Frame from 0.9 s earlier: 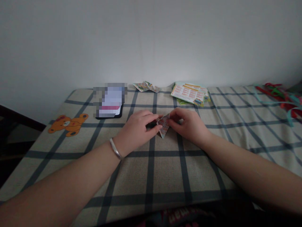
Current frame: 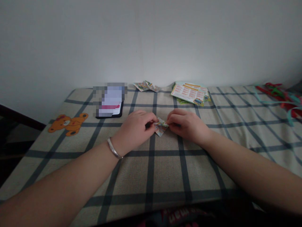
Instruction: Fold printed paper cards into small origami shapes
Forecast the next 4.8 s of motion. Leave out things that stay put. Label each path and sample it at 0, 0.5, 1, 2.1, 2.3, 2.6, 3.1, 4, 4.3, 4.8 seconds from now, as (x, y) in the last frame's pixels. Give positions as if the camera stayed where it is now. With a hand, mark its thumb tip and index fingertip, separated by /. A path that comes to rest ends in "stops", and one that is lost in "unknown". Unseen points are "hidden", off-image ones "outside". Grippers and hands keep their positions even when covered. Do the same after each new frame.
left hand: (155, 125)/(156, 125) (154, 127)/(156, 127) (153, 127)/(155, 129) (155, 129)/(157, 129) (156, 129)/(157, 128) (155, 130)/(156, 130) (153, 132)/(157, 127) unknown
right hand: (170, 125)/(168, 127) (168, 130)/(164, 130) (169, 132)/(165, 134) (165, 132)/(163, 130) (165, 131)/(162, 127) (164, 129)/(159, 122) (165, 129)/(158, 120) (169, 129)/(167, 129) (171, 128)/(169, 127) (168, 132)/(165, 125)

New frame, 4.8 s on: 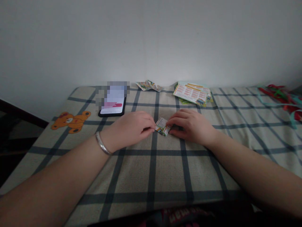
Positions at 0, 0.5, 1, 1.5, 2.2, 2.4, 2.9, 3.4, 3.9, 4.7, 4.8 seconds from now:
small folded printed paper: (162, 127) (162, 127) (163, 126) (163, 126) (164, 130) (164, 130) (165, 131) (165, 131) (167, 132) (166, 130) (165, 127)
left hand: (154, 130)/(155, 130) (157, 132)/(157, 131) (160, 131)/(157, 130) (159, 132)/(157, 132) (157, 130)/(155, 132) (157, 130)/(155, 132) (156, 130)/(155, 132) (158, 130)/(156, 132) (163, 135)/(159, 133) (162, 133)/(159, 128) (162, 129)/(160, 125)
right hand: (170, 131)/(167, 125) (169, 135)/(165, 132) (169, 136)/(165, 134) (168, 134)/(167, 133) (171, 133)/(172, 132) (172, 131)/(175, 131) (174, 130)/(176, 130) (175, 130)/(175, 131) (171, 131)/(171, 131) (170, 130)/(170, 131) (172, 126)/(172, 128)

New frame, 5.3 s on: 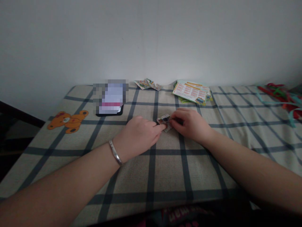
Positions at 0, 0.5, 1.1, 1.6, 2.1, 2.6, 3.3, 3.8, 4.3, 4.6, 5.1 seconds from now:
small folded printed paper: (165, 122) (164, 123) (166, 124) (166, 126) (166, 129) stops
left hand: (160, 133)/(164, 128) (158, 133)/(162, 127) (160, 135)/(163, 129) (162, 137)/(159, 135) (161, 133)/(155, 132) (160, 130)/(157, 132) (160, 128)/(160, 127) (162, 129)/(162, 129) (164, 127)/(162, 128) (163, 128)/(164, 126) (157, 132)/(165, 130)
right hand: (172, 122)/(172, 124) (171, 121)/(171, 123) (171, 121)/(170, 122) (172, 126)/(170, 127) (172, 130)/(170, 132) (170, 125)/(171, 128) (170, 123)/(171, 123) (171, 127)/(169, 128) stops

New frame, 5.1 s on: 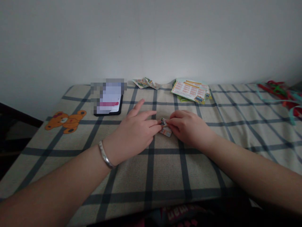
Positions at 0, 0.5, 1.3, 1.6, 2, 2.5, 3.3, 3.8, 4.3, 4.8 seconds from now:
left hand: (155, 132)/(163, 129) (156, 130)/(163, 128) (154, 130)/(160, 130) (152, 131)/(159, 131) (152, 131)/(158, 131) (152, 131)/(158, 131) (149, 131)/(156, 131) (151, 129)/(154, 132) (156, 131)/(159, 124) (155, 124)/(160, 104)
right hand: (169, 125)/(169, 127) (169, 127)/(167, 127) (172, 129)/(170, 129) (175, 128)/(173, 128) (180, 126)/(177, 127) (173, 130)/(168, 129) (179, 128)/(177, 129) (173, 125)/(175, 125) (171, 126)/(173, 126) (170, 126)/(169, 124)

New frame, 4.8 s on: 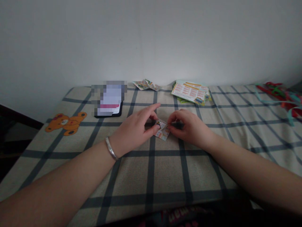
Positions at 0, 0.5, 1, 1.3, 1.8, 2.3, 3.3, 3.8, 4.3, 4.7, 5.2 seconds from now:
small folded printed paper: (162, 130) (160, 131) (164, 125) (164, 124) (163, 122) (163, 122) (161, 132) (164, 131) stops
left hand: (156, 126)/(161, 106) (159, 123)/(158, 123) (160, 124)/(158, 126) (158, 123)/(158, 125) (155, 120)/(155, 122) (153, 119)/(155, 120) (156, 127)/(159, 127) (160, 135)/(159, 133) (159, 134)/(158, 136) (156, 133)/(158, 136) (156, 133)/(156, 137)
right hand: (171, 127)/(170, 125) (169, 128)/(168, 124) (171, 125)/(172, 126) (172, 125)/(173, 126) (171, 127)/(168, 124) (172, 126)/(167, 123) (170, 141)/(166, 141) (171, 138)/(171, 138) (168, 132)/(167, 132) (173, 134)/(174, 134) (174, 132)/(175, 132)

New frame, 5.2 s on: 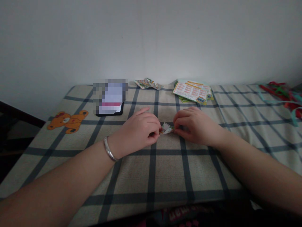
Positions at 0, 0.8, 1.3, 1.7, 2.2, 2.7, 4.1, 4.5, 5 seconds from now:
left hand: (157, 132)/(157, 136) (160, 133)/(158, 137) (159, 131)/(160, 130) (163, 133)/(162, 132) (162, 130)/(163, 130) (161, 130)/(164, 128) (155, 136)/(165, 132) stops
right hand: (175, 131)/(176, 131) (168, 127)/(175, 129) (169, 125)/(173, 127) (170, 127)/(172, 125) (169, 129)/(170, 128) (169, 128)/(169, 125) (171, 130)/(168, 130) (173, 133)/(170, 133) (173, 132)/(172, 132)

